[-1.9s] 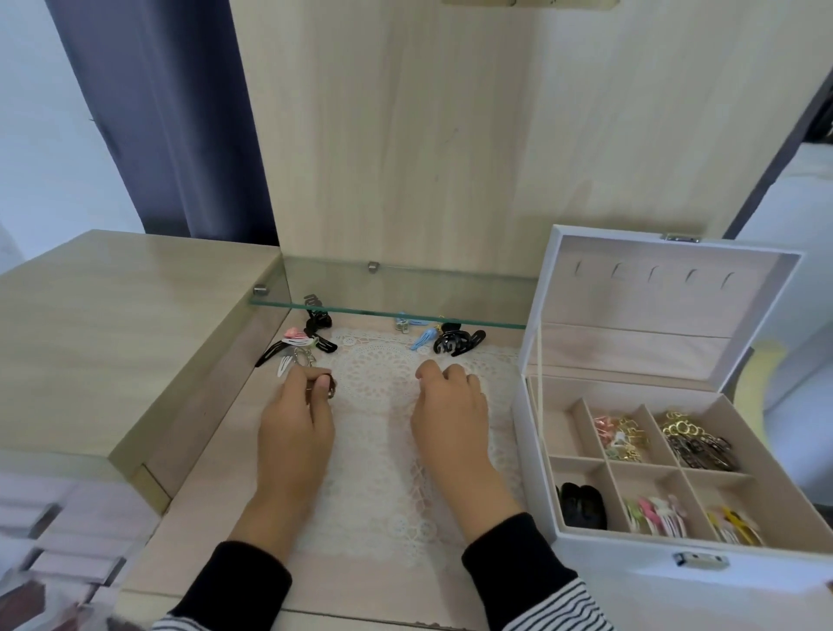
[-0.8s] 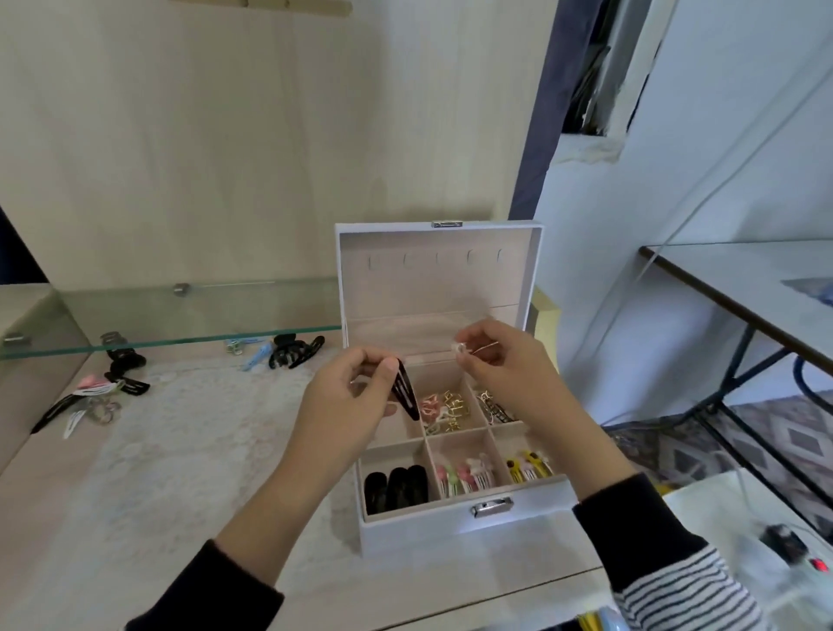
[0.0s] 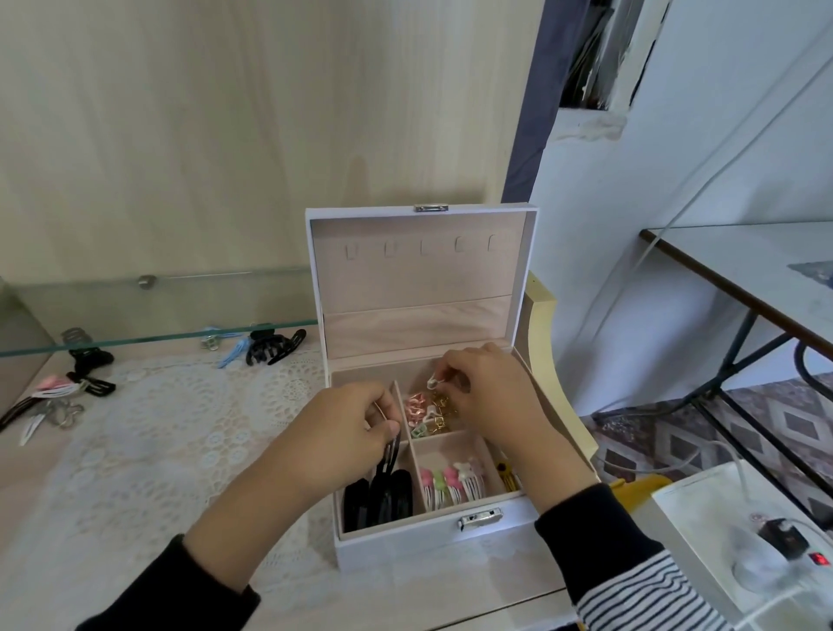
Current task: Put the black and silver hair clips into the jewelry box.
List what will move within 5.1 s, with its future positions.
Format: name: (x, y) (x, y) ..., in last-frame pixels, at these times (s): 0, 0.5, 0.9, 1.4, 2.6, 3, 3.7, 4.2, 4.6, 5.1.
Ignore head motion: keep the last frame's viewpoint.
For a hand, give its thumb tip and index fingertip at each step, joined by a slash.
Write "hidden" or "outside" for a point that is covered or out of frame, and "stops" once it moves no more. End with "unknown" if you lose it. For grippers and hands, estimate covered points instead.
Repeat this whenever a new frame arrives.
black snap hair clip: (389, 457) (391, 481) (399, 493) hidden hidden hidden hidden hidden hidden hidden
black snap hair clip: (94, 385) (94, 385) (94, 385) (94, 385) (94, 385) (94, 385) (130, 401) (161, 427) (186, 401) (357, 350)
silver wire hair clip: (62, 414) (62, 414) (62, 414) (62, 414) (62, 414) (62, 414) (57, 444) (77, 440) (119, 414) (282, 351)
left hand: (396, 419)/(401, 424) (393, 449)/(400, 453) (385, 453)/(400, 458) (398, 441)/(409, 438) (66, 438)/(49, 410) (62, 438)/(60, 410) (77, 437)/(60, 446) (103, 434)/(80, 427) (152, 402)/(135, 399) (266, 333)/(284, 331)
right hand: (438, 379)/(435, 372) (439, 373)/(435, 369) (443, 372)/(438, 368) (448, 369)/(442, 365) (149, 426)/(153, 382) (107, 417)/(94, 376) (115, 419)/(136, 408) (178, 422)/(172, 400) (203, 398)/(193, 383) (354, 378)/(349, 358)

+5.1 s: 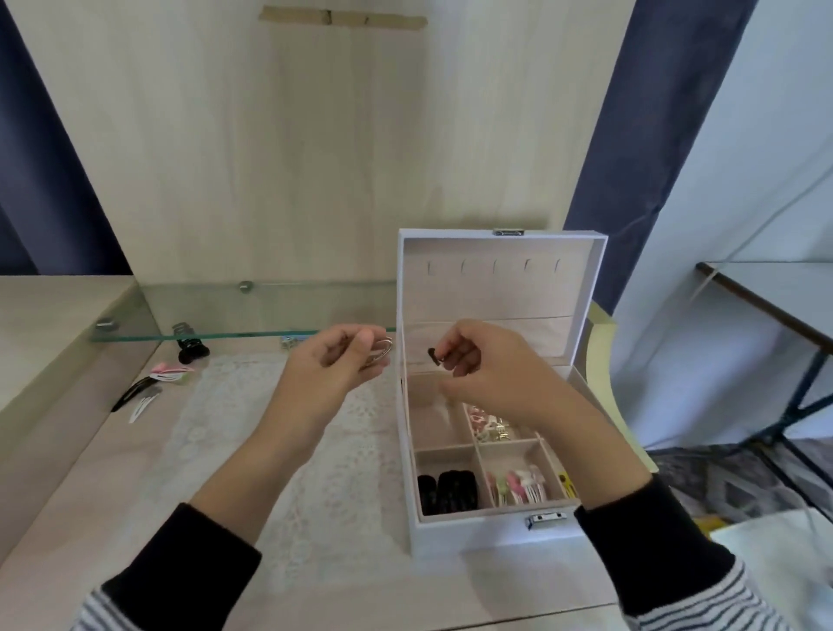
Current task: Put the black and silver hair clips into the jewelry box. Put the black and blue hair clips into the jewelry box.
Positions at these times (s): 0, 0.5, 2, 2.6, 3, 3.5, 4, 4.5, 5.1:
black snap hair clip: (437, 355) (540, 354) (586, 347) (478, 399) (440, 476) (434, 464) hidden hidden hidden
silver wire hair clip: (377, 350) (466, 358) (519, 400) hidden hidden hidden hidden hidden hidden
left hand: (366, 333)/(381, 332) (470, 351)/(472, 335) (537, 395)/(552, 385) (418, 372)/(437, 341) (359, 396)/(363, 351) (296, 399)/(283, 365) (228, 401)/(200, 372) (213, 378)/(183, 348) (210, 345)/(188, 348)
right hand: (439, 379)/(434, 361) (534, 349)/(533, 355) (583, 343)/(578, 342) (488, 380)/(492, 370) (434, 456)/(435, 454) (432, 461)/(421, 461) (288, 397)/(291, 375) (309, 376)/(343, 337) (317, 355)/(353, 343)

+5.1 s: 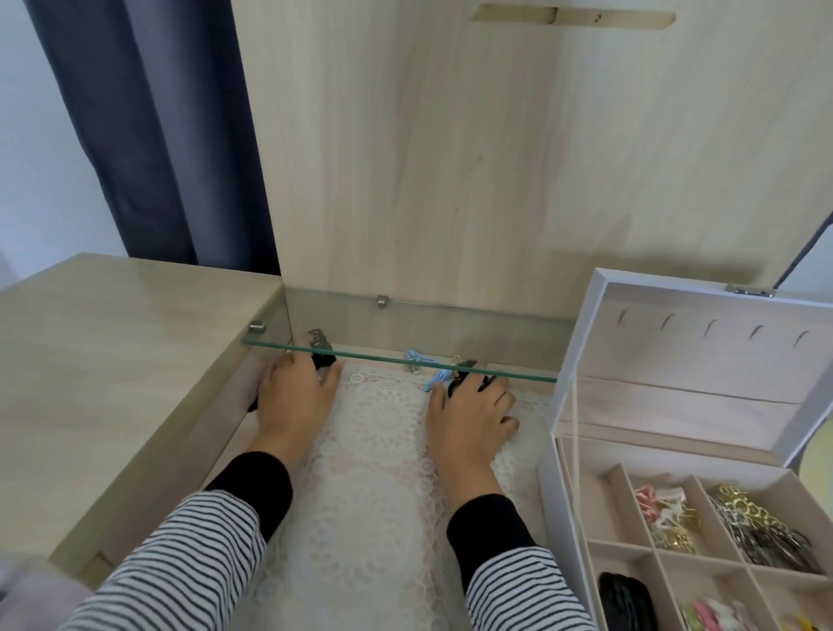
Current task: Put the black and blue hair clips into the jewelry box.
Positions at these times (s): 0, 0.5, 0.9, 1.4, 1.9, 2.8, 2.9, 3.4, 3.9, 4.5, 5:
black claw hair clip: (321, 351) (336, 363) (349, 399) (502, 391) (641, 467) (616, 523) (617, 525) (604, 524) stops
black claw hair clip: (466, 381) (454, 391) (422, 422) (606, 414) (738, 451) (695, 452) (687, 450) (625, 465) (600, 474) (593, 486) (593, 488)
left hand: (339, 358)/(315, 356) (340, 376)/(330, 376) (348, 394)/(356, 389) (512, 393)/(525, 350) (649, 477)/(660, 449) (609, 496)/(604, 499) (617, 489)/(611, 503) (594, 508)/(589, 499) (589, 533)/(585, 531) (545, 494)/(560, 444) (414, 445)/(405, 403)
right hand: (442, 386)/(479, 377) (440, 395)/(465, 391) (407, 435)/(446, 389) (612, 396)/(587, 400) (731, 438)/(717, 428) (692, 439)/(682, 422) (686, 439)/(677, 422) (625, 453)/(611, 429) (601, 460)/(590, 442) (612, 475)/(585, 453) (579, 433)/(553, 419)

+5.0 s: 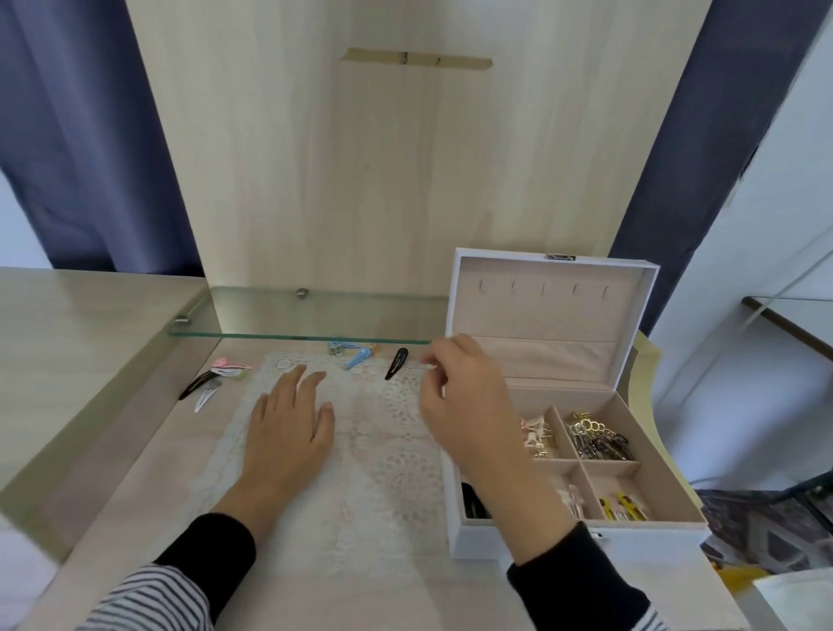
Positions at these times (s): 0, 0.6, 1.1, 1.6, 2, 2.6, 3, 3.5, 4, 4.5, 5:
black snap hair clip: (397, 363) (397, 363) (381, 376) (374, 386) (385, 387) (406, 389) (481, 386) (480, 465) (474, 484) hidden hidden
blue snap hair clip: (358, 358) (358, 358) (357, 355) (342, 387) (341, 385) (375, 372) (434, 371) (466, 392) (478, 399) (500, 405) (600, 450)
left hand: (326, 405)/(322, 376) (338, 382)/(344, 355) (342, 382)/(345, 352) (345, 394)/(323, 408) (345, 382)/(343, 360) (378, 357)/(386, 357) (428, 352)/(447, 346) (467, 373)/(476, 367) (484, 380)/(484, 370) (502, 387)/(503, 382) (601, 434)/(594, 430)
right hand: (437, 367)/(420, 361) (350, 388)/(393, 351) (369, 404)/(381, 385) (361, 409)/(371, 390) (362, 398)/(373, 380) (405, 366)/(393, 356) (486, 370)/(478, 362) (487, 451)/(483, 444) (475, 471)/(470, 471) (566, 409)/(554, 401) (608, 417)/(583, 411)

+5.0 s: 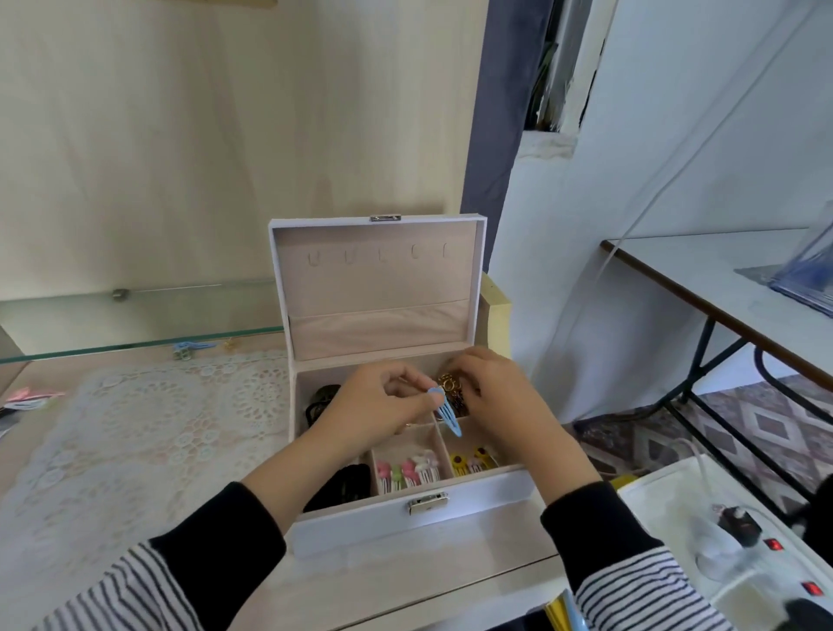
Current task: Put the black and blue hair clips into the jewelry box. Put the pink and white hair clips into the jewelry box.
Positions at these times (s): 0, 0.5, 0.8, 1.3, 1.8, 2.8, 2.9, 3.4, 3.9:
blue snap hair clip: (445, 410) (476, 448) (475, 459) stops
white hair clip with green ornament: (26, 405) (26, 405) (26, 405) (26, 405) (26, 405) (26, 405) (26, 405) (31, 393) (41, 426)
left hand: (444, 393)/(438, 391) (480, 430)/(471, 429) (483, 441)/(479, 435) (424, 389)/(428, 377) (299, 389)/(310, 356) (51, 433)/(46, 407) (53, 434)/(48, 412) (35, 428)/(43, 395) (21, 433)/(44, 431)
right hand: (464, 374)/(444, 372) (486, 364)/(456, 356) (488, 367)/(456, 355) (475, 374)/(450, 359) (359, 377)/(370, 352) (129, 421)/(140, 379) (117, 412)/(124, 372) (69, 398)/(44, 376) (34, 385)/(61, 397)

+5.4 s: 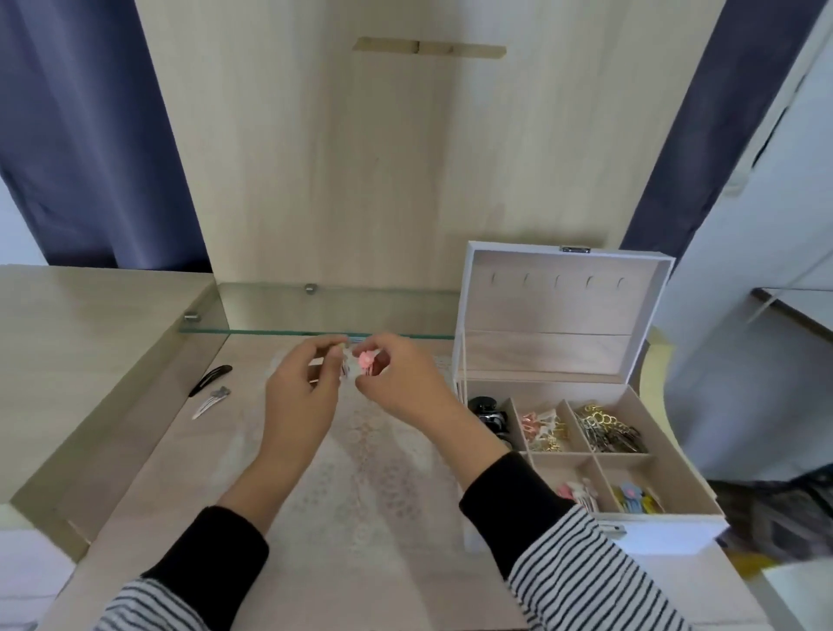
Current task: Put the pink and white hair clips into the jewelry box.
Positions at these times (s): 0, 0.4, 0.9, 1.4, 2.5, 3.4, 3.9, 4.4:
pink flower hair clip: (367, 360) (533, 360) (625, 425) (634, 485) hidden (624, 498) hidden hidden
white hair clip with green ornament: (345, 362) (472, 366) (577, 455) (571, 490) hidden (581, 496) stops
white hair clip with gray ornament: (210, 403) (210, 403) (210, 403) (210, 403) (210, 403) hidden hidden (236, 399)
left hand: (334, 348)/(346, 338) (476, 347)/(476, 342) (596, 433)/(596, 433) (596, 468)/(582, 469) (458, 376)/(464, 355) (256, 407)/(233, 398) (229, 413)/(231, 390) (230, 409)/(239, 393)
right hand: (360, 376)/(352, 350) (523, 361)/(511, 343) (610, 420)/(610, 409) (628, 475)/(621, 464) (505, 378)/(501, 355) (327, 384)/(344, 348) (325, 359)/(335, 327) (328, 358)/(340, 336)

